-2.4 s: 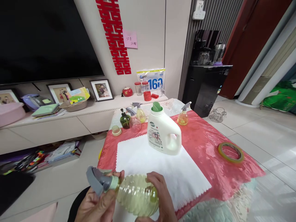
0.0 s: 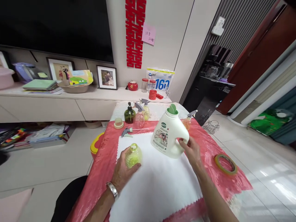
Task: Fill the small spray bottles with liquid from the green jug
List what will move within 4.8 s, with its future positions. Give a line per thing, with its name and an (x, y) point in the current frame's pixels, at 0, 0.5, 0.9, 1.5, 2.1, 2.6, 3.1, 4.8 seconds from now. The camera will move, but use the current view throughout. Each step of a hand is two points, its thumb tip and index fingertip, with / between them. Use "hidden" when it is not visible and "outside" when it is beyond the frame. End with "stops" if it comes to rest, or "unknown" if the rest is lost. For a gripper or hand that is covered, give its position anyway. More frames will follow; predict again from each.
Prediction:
yellow ribbed spray bottle: (134, 157) (135, 157) (137, 156) (138, 155) stops
pale green detergent jug: (169, 133) (170, 133) (186, 141) (190, 160) (180, 158) (185, 155) hidden hidden
left hand: (139, 162)/(130, 148) (142, 164)/(131, 147) (142, 166)/(133, 147) (143, 165)/(134, 147) (144, 166)/(135, 147) stops
right hand: (179, 138)/(181, 138) (182, 131)/(183, 135) (203, 142)/(204, 139) (204, 152)/(204, 149) (193, 149)/(189, 145) (198, 145)/(191, 141) unknown

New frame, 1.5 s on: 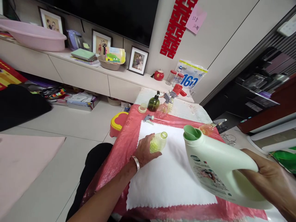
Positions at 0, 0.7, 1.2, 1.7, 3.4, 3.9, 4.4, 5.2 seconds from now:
pale green detergent jug: (222, 168) (213, 162) (214, 161) hidden hidden (215, 160) stops
right hand: (238, 166)/(235, 163) (227, 159)/(219, 153) (229, 157)/(219, 149) unknown

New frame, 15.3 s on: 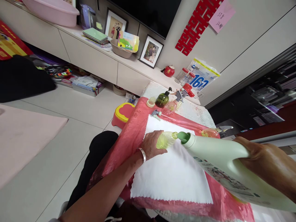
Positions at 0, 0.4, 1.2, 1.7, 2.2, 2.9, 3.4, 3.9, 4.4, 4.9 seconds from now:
pale green detergent jug: (227, 166) (227, 166) (227, 166) (227, 166) (227, 166) (227, 166) (214, 156) (205, 134) (197, 135) (199, 136)
left hand: (166, 152)/(164, 132) (166, 152)/(164, 132) (166, 152)/(164, 132) (166, 152)/(164, 132) (166, 152)/(164, 132) (166, 152)/(164, 132) (163, 148)/(160, 130) stops
right hand: (238, 163)/(227, 152) (238, 163)/(227, 152) (238, 162)/(228, 152) (239, 163)/(226, 151) (239, 163)/(228, 149) (239, 164)/(227, 150) (228, 151)/(223, 148) (218, 142)/(218, 142) (204, 144)/(203, 143) (206, 145)/(204, 145)

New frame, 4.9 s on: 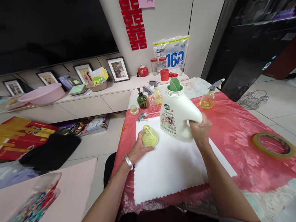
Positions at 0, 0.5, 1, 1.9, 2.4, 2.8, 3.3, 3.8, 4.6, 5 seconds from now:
yellow ribbed spray bottle: (150, 137) (150, 137) (150, 137) (150, 137) (150, 137) (150, 137) (150, 137) (150, 138) (151, 148) (150, 149)
grey trigger spray head: (142, 116) (142, 116) (142, 116) (111, 112) (117, 113) (143, 124) (141, 124) (141, 125) (139, 139) (138, 140)
left hand: (155, 147)/(147, 130) (140, 134)/(140, 130) (144, 117)/(140, 119) (115, 113)/(112, 108) (118, 116)/(120, 105) (140, 126)/(146, 117) (140, 127)/(136, 109) (147, 139)/(142, 128) (147, 152)/(137, 137) (136, 141)/(136, 137)
right hand: (192, 119)/(193, 118) (191, 119)/(193, 117) (191, 120)/(193, 119) (191, 119)/(194, 118) (192, 119)/(194, 118) (192, 119)/(194, 118) (190, 120)/(193, 118) (155, 147)/(158, 133) (147, 154)/(155, 136) (147, 156)/(154, 137)

